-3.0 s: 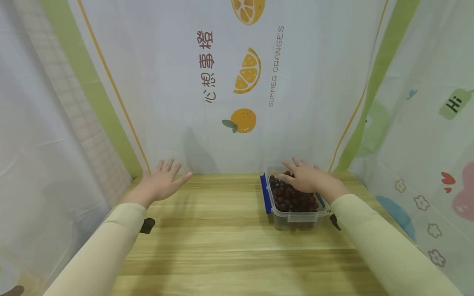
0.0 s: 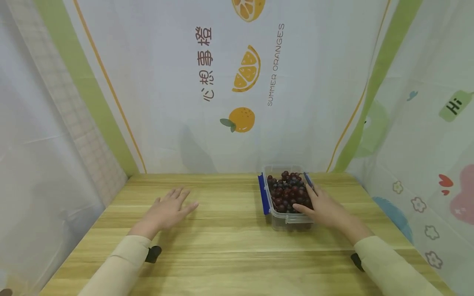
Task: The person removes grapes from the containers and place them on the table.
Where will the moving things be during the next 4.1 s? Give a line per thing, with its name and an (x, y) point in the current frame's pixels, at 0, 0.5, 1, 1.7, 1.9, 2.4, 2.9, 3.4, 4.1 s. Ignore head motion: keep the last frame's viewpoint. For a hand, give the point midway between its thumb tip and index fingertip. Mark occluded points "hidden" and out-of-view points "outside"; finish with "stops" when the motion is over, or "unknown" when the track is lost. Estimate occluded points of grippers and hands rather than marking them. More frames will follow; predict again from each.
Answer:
small dark red grape bunch: (287, 194) (287, 194) (287, 194) (287, 194) (287, 194) (287, 194) (287, 194) (313, 199) (310, 197)

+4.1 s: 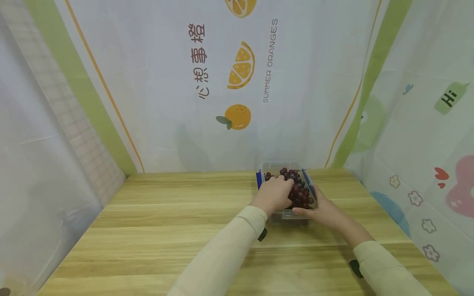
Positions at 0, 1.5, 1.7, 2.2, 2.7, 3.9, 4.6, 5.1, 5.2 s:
small dark red grape bunch: (295, 190) (276, 167) (264, 163) (236, 168) (214, 182) (215, 182) (210, 186) stops
left hand: (288, 195) (266, 158) (254, 154) (227, 161) (204, 175) (217, 190) (253, 187) (283, 192) (290, 195)

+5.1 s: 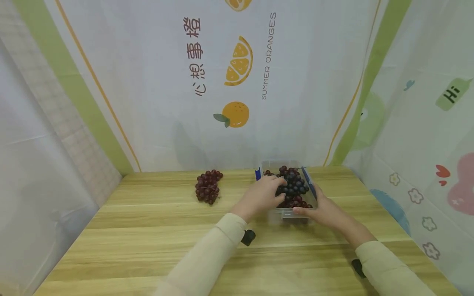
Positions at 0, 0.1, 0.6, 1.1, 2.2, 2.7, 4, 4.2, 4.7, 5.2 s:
red grape bunch with long stem: (295, 201) (295, 201) (295, 201) (301, 202) (298, 201) (296, 197) (278, 166) (269, 155) (234, 149) (203, 151)
left hand: (282, 191) (290, 194) (294, 202) (293, 207) (295, 193) (297, 181) (282, 128) (271, 119) (236, 110) (201, 116)

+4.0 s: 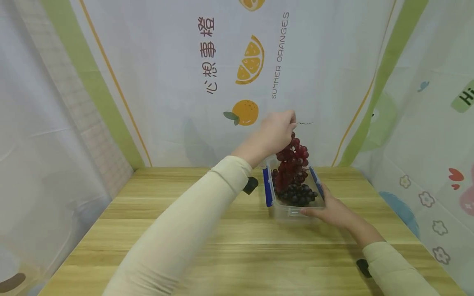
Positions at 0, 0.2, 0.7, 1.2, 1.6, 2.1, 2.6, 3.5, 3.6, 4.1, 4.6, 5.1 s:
red grape bunch with long stem: (291, 161) (282, 151) (249, 145) (217, 147) (195, 155) (177, 169) (171, 176) (170, 188) (171, 189) (178, 186) (173, 182) (173, 182)
left hand: (292, 127) (281, 117) (247, 108) (213, 113) (188, 126) (168, 142) (160, 159) (160, 178) (162, 182) (178, 186) (171, 182) (171, 182)

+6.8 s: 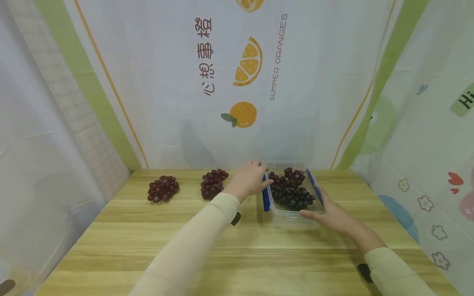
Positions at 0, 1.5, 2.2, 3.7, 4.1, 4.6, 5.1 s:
blue-black grape bunch: (293, 197) (302, 203) (302, 202) (303, 191) (307, 180) (304, 165) (293, 154)
left hand: (267, 176) (298, 208) (295, 206) (301, 196) (305, 182) (301, 169) (292, 157)

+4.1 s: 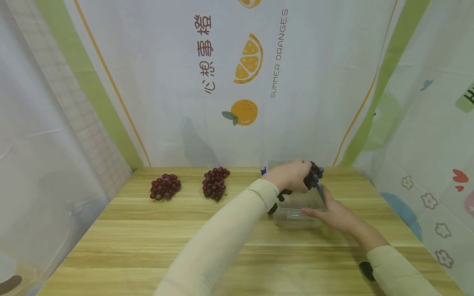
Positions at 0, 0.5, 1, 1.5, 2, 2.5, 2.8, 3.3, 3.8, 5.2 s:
blue-black grape bunch: (308, 178) (305, 163) (294, 151) (272, 146) (248, 151) (226, 172) (204, 181) (175, 197) (152, 203) (146, 227)
left hand: (306, 180) (302, 167) (293, 155) (269, 152) (242, 159) (220, 179) (200, 189) (172, 203) (149, 209) (146, 228)

